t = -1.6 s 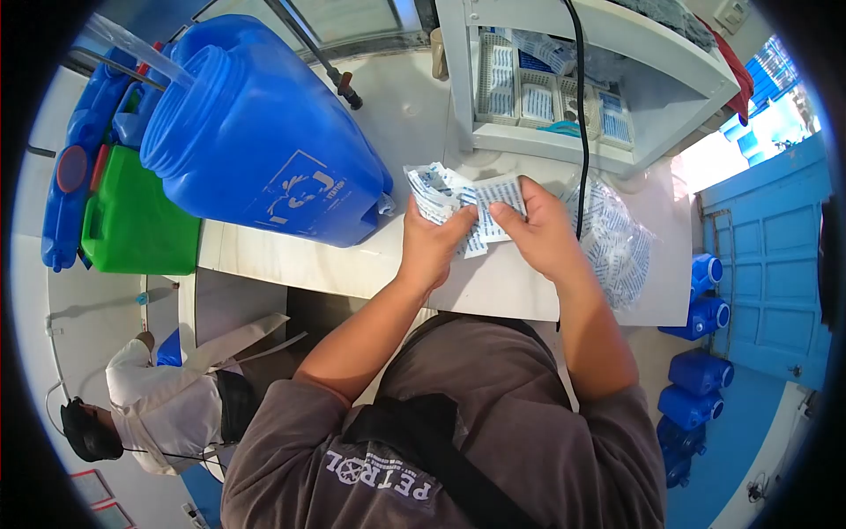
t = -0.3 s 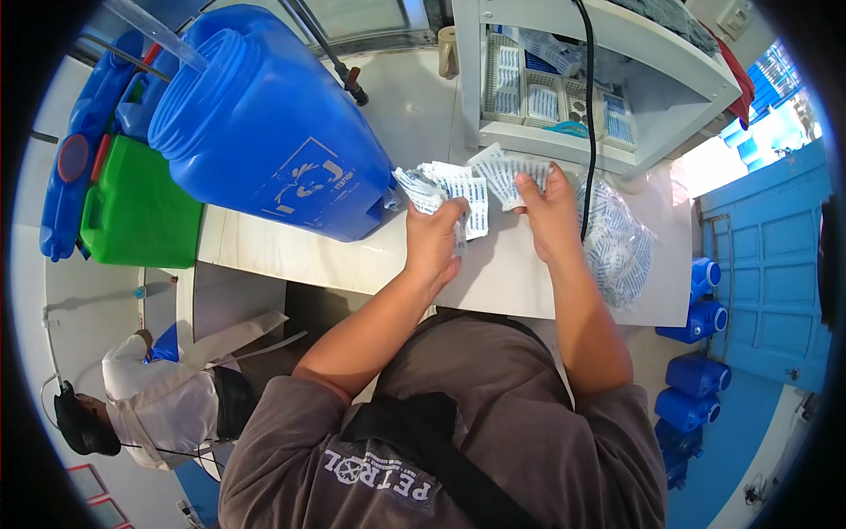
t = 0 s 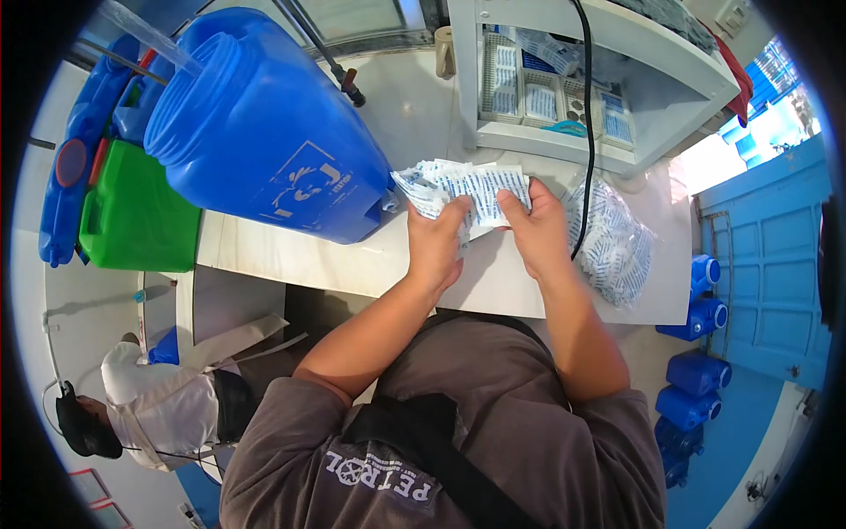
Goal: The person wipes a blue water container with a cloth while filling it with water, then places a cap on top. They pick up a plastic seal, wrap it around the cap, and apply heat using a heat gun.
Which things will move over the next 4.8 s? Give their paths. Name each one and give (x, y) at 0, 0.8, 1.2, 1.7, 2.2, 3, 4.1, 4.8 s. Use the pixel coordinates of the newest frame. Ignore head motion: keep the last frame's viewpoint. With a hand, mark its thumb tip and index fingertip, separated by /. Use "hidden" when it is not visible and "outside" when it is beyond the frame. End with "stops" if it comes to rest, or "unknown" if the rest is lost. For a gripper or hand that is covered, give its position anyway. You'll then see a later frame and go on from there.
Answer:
large bunch of printed plastic seals: (434, 189) (433, 190) (430, 187) (427, 187) (440, 187) (437, 205) (437, 225) (431, 243)
small stack of printed plastic seals: (501, 193) (504, 192) (487, 211) (508, 190) (533, 178) (562, 94) (538, 97) (542, 96)
red valve handle: (348, 81) (348, 81) (348, 81) (348, 81) (348, 81) (348, 81) (348, 81) (375, 64)
left hand: (468, 197)/(452, 172) (463, 197)/(451, 175) (461, 191)/(451, 172) (449, 186)/(450, 170) (454, 186)/(445, 167) (449, 203)/(440, 183) (449, 229)/(441, 206) (439, 242)/(429, 225)
right hand: (501, 188)/(498, 180) (498, 187)/(494, 173) (489, 201)/(482, 188) (504, 181)/(501, 167) (527, 173)/(518, 154) (556, 84)/(570, 82) (555, 95)/(543, 89) (363, 72)/(360, 67)

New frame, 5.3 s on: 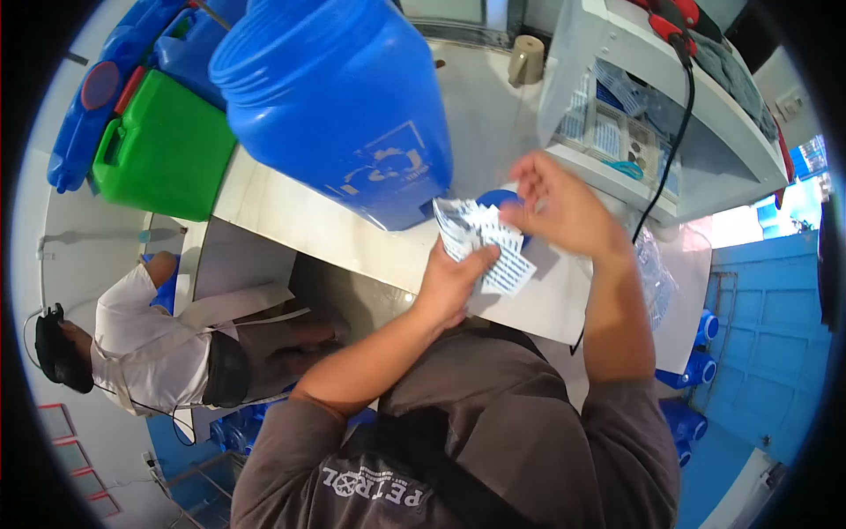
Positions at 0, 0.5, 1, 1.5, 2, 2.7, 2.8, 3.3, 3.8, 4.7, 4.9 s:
large bunch of printed plastic seals: (481, 241) (526, 217) (506, 206) (505, 205) (499, 201) (498, 205) (492, 202) (490, 197) (493, 197) (507, 203) (511, 210)
small stack of printed plastic seals: hidden (581, 232) (579, 232) (554, 235) (571, 228) (572, 222) (578, 224) (569, 237) (576, 234) (574, 233) (578, 222)
left hand: (495, 248)/(488, 221) (542, 239)/(539, 204) (533, 223)/(520, 189) (536, 227)/(523, 196) (531, 222)/(517, 190) (519, 214)/(516, 187) (515, 211)/(510, 184) (516, 208)/(510, 183) (528, 215)/(520, 189) (535, 235)/(524, 200) (538, 239)/(525, 203)
right hand: (496, 199)/(510, 166) (588, 216)/(584, 199) (591, 218)/(584, 209) (565, 219)/(556, 212) (581, 218)/(570, 203) (576, 206)/(565, 194) (586, 207)/(575, 195) (577, 225)/(570, 206) (594, 219)/(584, 201) (583, 217)/(572, 197) (580, 205)/(570, 185)

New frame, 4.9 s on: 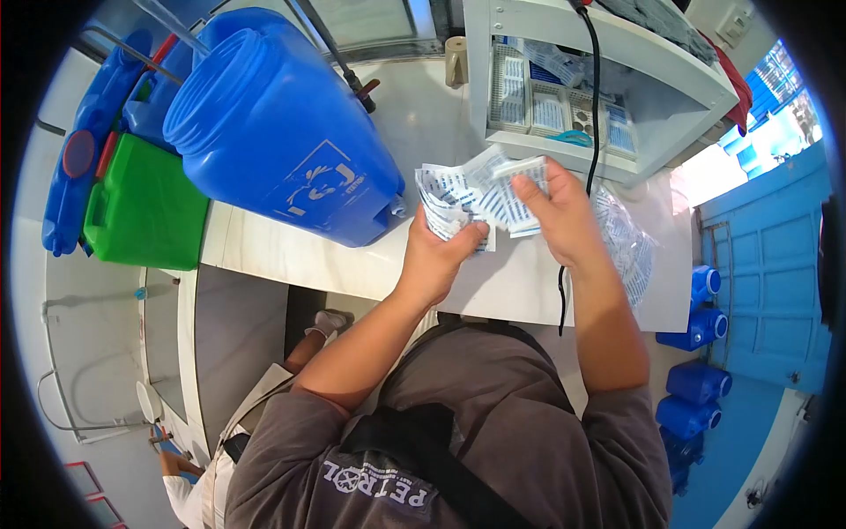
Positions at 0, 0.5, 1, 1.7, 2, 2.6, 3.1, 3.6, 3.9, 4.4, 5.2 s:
large bunch of printed plastic seals: (451, 200) (435, 196) (424, 194) (450, 191) (449, 191) (448, 189) (434, 182) (432, 203) (427, 222) (425, 218) (458, 211)
small stack of printed plastic seals: (517, 196) (503, 218) (506, 231) (505, 227) (499, 233) (509, 219) (507, 226) (563, 95) (550, 103) (539, 103) (513, 183)
left hand: (482, 221)/(465, 191) (474, 216)/(457, 186) (451, 204)/(447, 182) (479, 211)/(472, 184) (478, 206)/(472, 184) (483, 210)/(471, 179) (455, 188)/(453, 171) (447, 212)/(442, 191) (438, 232)/(434, 210) (431, 230)/(432, 211) (460, 227)/(460, 203)
right hand: (513, 178)/(502, 163) (498, 203)/(487, 189) (505, 215)/(503, 207) (501, 211)/(498, 200) (497, 216)/(490, 205) (514, 200)/(504, 188) (513, 214)/(510, 202) (564, 75)/(581, 75) (552, 91)/(566, 92) (549, 98)/(546, 90) (517, 186)/(510, 171)

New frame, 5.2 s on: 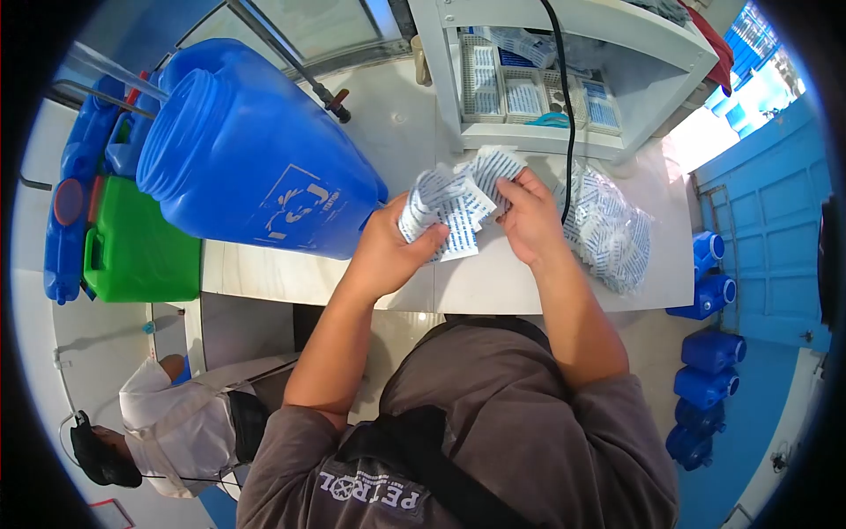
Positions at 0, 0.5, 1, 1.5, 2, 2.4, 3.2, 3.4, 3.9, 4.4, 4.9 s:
large bunch of printed plastic seals: (439, 212) (418, 214) (412, 217) (431, 211) (465, 217) (659, 173) (604, 208) hidden hidden hidden hidden
small stack of printed plastic seals: (494, 175) (483, 167) (486, 194) (517, 173) (576, 212) (654, 234) (641, 234) (638, 235) (638, 234) (636, 231) (634, 221)
clear plastic bag of seals: (608, 230) (608, 230) (608, 230) (608, 230) (608, 230) (620, 252) (616, 241) (613, 243) (611, 246) (617, 239) (624, 239)
left hand: (442, 227)/(440, 203) (431, 222)/(426, 198) (424, 229)/(422, 206) (447, 228)/(444, 197) (480, 234)/(479, 202) (651, 184)/(639, 150) (600, 198)/(609, 187) (594, 198)/(604, 196) (596, 215)/(600, 207) (612, 220)/(614, 199) (615, 203)/(622, 189)
right hand: (499, 177)/(490, 162) (495, 168)/(479, 149) (499, 170)/(479, 152) (530, 165)/(523, 144) (592, 206)/(589, 183) (653, 235)/(646, 225) (642, 232)/(638, 228) (641, 230)/(638, 227) (641, 230)/(638, 228) (644, 227)/(641, 225) (642, 214)/(639, 209)

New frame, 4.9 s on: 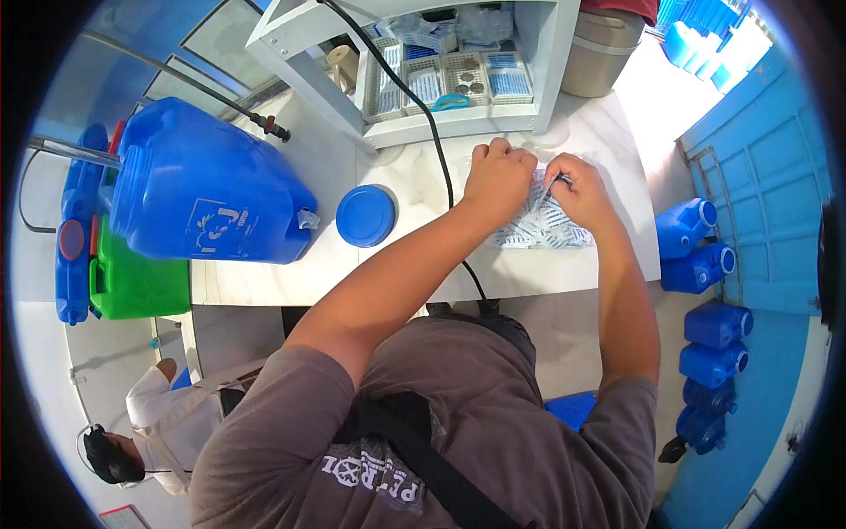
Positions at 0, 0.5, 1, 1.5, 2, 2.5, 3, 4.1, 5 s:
small stack of printed plastic seals: (549, 190) (566, 182) (316, 249) (282, 307) (274, 270) (372, 265) (379, 262) (440, 173) (421, 82)
clear plastic bag of seals: (542, 212) (546, 206) (490, 199) stops
red valve handle: (270, 123) (270, 123) (270, 123) (283, 109) (277, 117) (271, 124) stops
left hand: (523, 174)/(530, 158) (537, 177)/(530, 129) (304, 227)/(338, 192) (266, 294)/(288, 263) (250, 254)/(287, 229) (348, 205)/(412, 226) (367, 221)/(416, 234) (382, 298)/(398, 241) (357, 279)/(355, 241)
right hand: (558, 181)/(553, 176) (576, 172)/(570, 167) (329, 211)/(320, 190) (274, 124)/(261, 113) (267, 186)/(266, 159) (376, 288)/(376, 240) (376, 303)/(386, 246) (456, 150)/(449, 142) (418, 66)/(416, 52)

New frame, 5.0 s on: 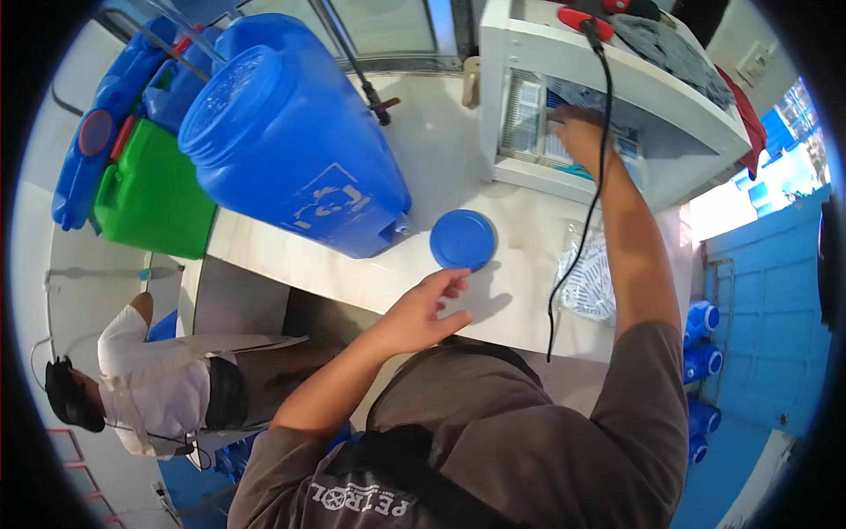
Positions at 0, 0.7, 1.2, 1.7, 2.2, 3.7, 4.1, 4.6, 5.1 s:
round blue cap: (463, 241) (469, 267) (239, 304) (195, 109) (249, 57) (229, 90) stops
wide printed plastic seal band: hidden hidden hidden hidden hidden (438, 221) (183, 199) (193, 102) (220, 117)
red valve handle: (386, 104) (402, 96) (401, 101) (400, 106) (398, 111) (398, 111) hidden hidden hidden
left hand: (465, 313)/(466, 272) (465, 300)/(447, 242) (244, 332)/(225, 284) (193, 168)/(175, 74) (271, 92)/(289, 15) (440, 199)/(439, 189) (161, 303)/(137, 226) (149, 169)/(161, 125) (221, 81)/(244, 5)
right hand: (563, 121)/(564, 106) (396, 109)/(382, 93) (410, 130)/(404, 103) (500, 220)/(501, 219) (632, 160)/(630, 154) (460, 194)/(476, 185) (231, 86)/(299, 77) (219, 67)/(259, 52) outside

